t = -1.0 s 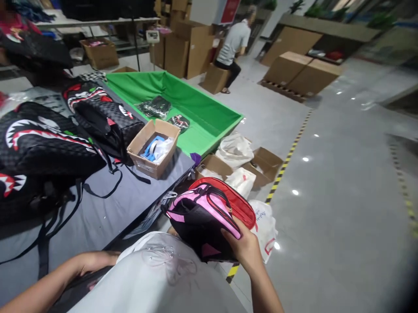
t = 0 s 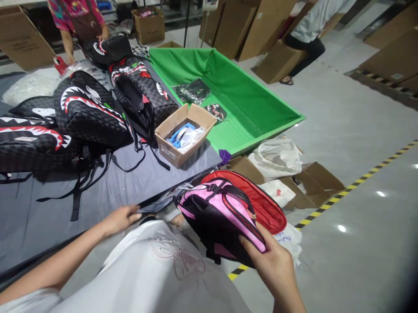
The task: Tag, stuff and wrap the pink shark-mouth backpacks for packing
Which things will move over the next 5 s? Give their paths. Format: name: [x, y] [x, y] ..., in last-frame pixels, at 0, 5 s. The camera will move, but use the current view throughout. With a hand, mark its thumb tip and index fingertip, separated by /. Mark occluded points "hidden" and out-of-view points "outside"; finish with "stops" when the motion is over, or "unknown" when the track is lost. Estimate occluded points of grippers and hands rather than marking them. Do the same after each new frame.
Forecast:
right hand: [243, 231]/[246, 217] outside

